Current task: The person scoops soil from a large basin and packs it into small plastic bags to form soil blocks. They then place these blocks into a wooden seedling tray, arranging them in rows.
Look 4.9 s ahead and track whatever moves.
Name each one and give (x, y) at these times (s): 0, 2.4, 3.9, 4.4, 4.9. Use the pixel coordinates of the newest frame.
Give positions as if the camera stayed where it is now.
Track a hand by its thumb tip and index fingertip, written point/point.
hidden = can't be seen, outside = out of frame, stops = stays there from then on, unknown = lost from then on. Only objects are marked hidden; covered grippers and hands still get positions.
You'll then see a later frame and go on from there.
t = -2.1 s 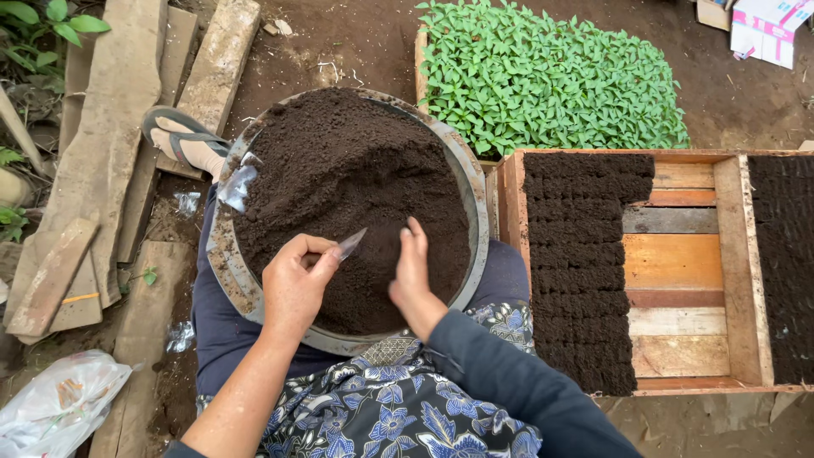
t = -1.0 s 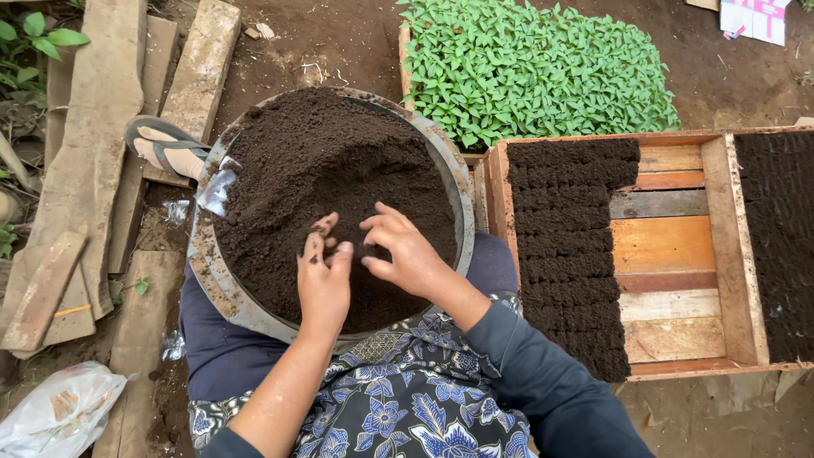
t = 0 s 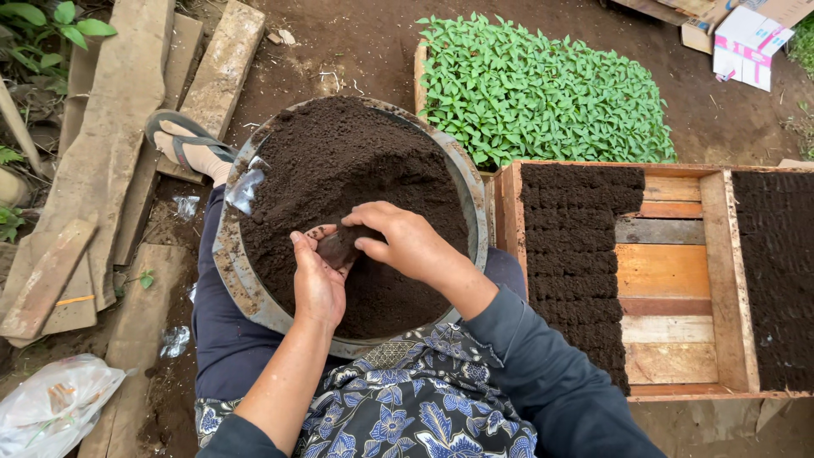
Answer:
small plastic soil bag: hidden hidden (341, 248) (344, 262) (362, 264)
right hand: (355, 242)/(347, 222) (509, 206)/(512, 186) (412, 194)/(418, 182) (402, 226)/(400, 221) (403, 178)/(373, 180)

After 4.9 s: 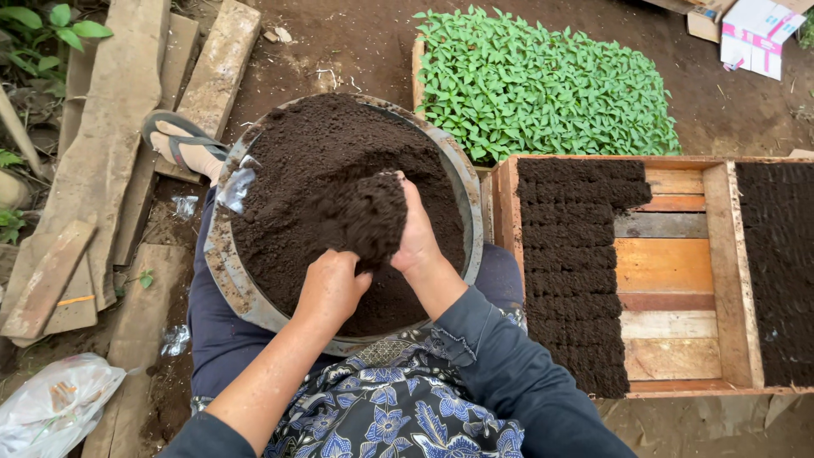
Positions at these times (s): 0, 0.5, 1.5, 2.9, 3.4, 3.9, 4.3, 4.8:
small plastic soil bag: (357, 261) (368, 248) (325, 245) (617, 221) (596, 213) hidden hidden hidden
small plastic soil bag: hidden hidden hidden hidden hidden hidden (345, 291) (364, 271)
left hand: (364, 271)/(357, 260) (379, 253)/(370, 237) (268, 242)/(311, 232) (250, 211)/(250, 198) unknown
right hand: (396, 175)/(367, 177) (386, 273)/(385, 248) (335, 250)/(323, 225) (613, 220)/(627, 216) (595, 213)/(598, 210) (534, 210)/(548, 187) (368, 268)/(359, 248) (367, 264)/(369, 260)

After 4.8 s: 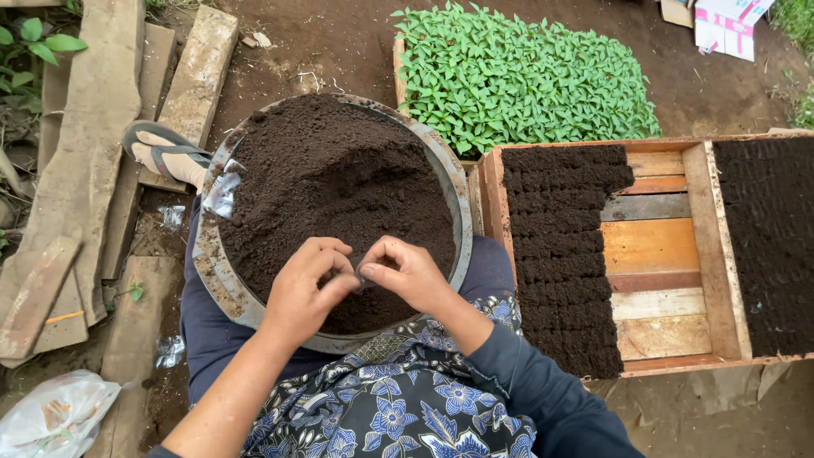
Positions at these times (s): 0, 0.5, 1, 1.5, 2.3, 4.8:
small plastic soil bag: (357, 276) (317, 255) (334, 263) (353, 250) (304, 250) hidden
left hand: (359, 272)/(350, 274) (300, 260)/(301, 256) (345, 268)/(336, 268) (365, 250)/(356, 230) (243, 252)/(285, 237) (163, 198)/(163, 198)
right hand: (360, 269)/(362, 265) (364, 222)/(373, 211) (366, 175)/(342, 181) (374, 271)/(365, 245) (319, 246)/(318, 218) (557, 191)/(579, 170)

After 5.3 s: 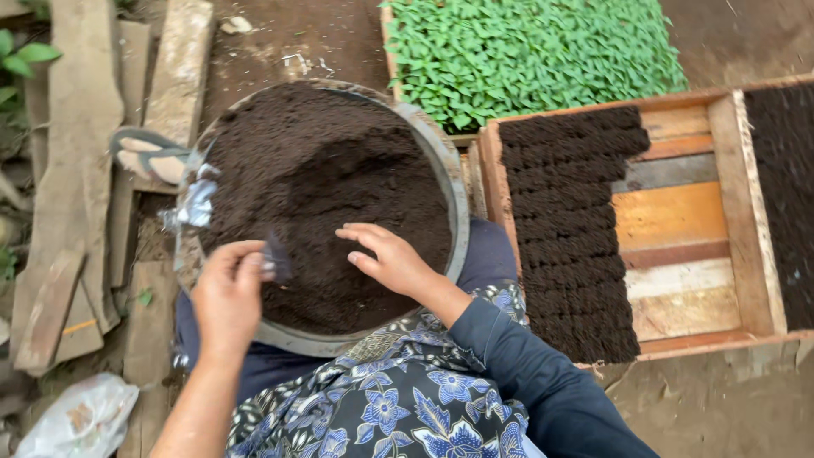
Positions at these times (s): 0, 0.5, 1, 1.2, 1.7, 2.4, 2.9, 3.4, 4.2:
small plastic soil bag: (276, 260) (337, 286) (318, 255) (293, 243) (308, 267) (327, 252) (283, 262) (286, 252) (347, 228)
left hand: (254, 257)/(260, 245) (338, 273)/(318, 269) (302, 260)/(310, 264) (284, 258)/(283, 256) (312, 270)/(310, 255) (333, 251)/(326, 224) (253, 253)/(267, 240) (230, 251)/(274, 234) (284, 227)/(331, 196)
right hand: (349, 257)/(339, 233) (336, 266)/(333, 273) (333, 260)/(332, 249) (377, 230)/(383, 215) (336, 166)/(309, 182) (352, 265)/(347, 249) (349, 254)/(349, 204) (293, 258)/(276, 229) (334, 242)/(336, 207)

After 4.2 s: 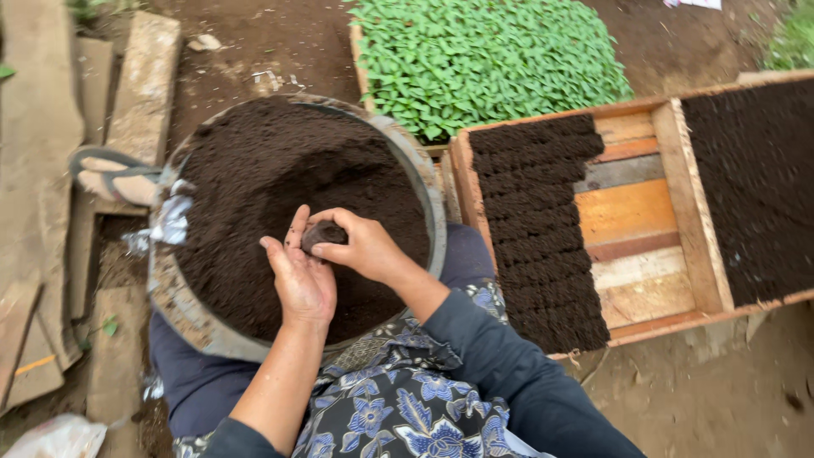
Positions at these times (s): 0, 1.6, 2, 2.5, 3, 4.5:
small plastic soil bag: hidden hidden hidden (168, 217) (221, 231) (313, 267)
left hand: (260, 240)/(304, 207) (230, 268)/(208, 247) (301, 276)/(298, 254) (184, 232)/(152, 222) (206, 229)/(207, 221) (317, 268)/(316, 255)
right hand: (312, 251)/(311, 217) (507, 163)/(517, 139) (318, 353)/(307, 345) (325, 245)/(318, 239) (319, 249)/(305, 233) (337, 167)/(309, 171)

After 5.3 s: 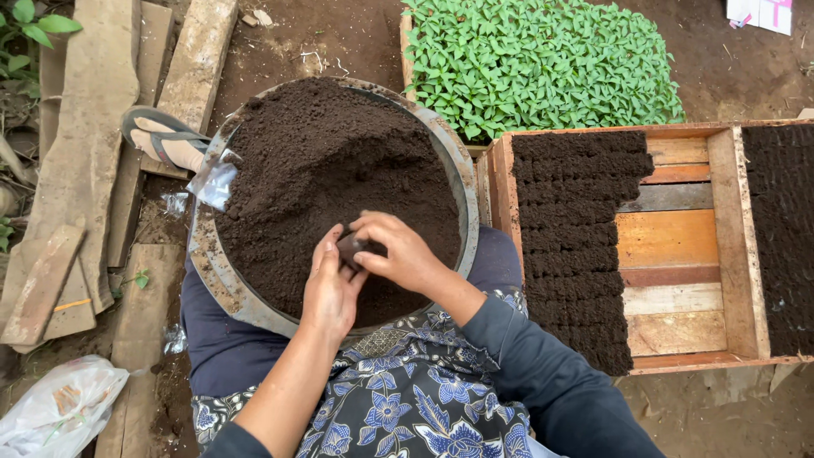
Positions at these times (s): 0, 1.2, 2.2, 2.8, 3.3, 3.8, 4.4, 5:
small plastic soil bag: (357, 248) (331, 243) (650, 191) (628, 189) hidden hidden hidden hidden
small plastic soil bag: hidden hidden hidden hidden hidden (268, 212) (343, 250) (315, 244)
left hand: (329, 245)/(337, 227) (274, 241)/(319, 216) (300, 274)/(304, 255) unknown
right hand: (355, 258)/(357, 243) (339, 230)/(333, 214) (652, 189)/(665, 193) (635, 177)/(642, 178) (431, 210)/(427, 184) (348, 255)/(341, 223) (347, 257)/(352, 252) (363, 199)/(364, 189)

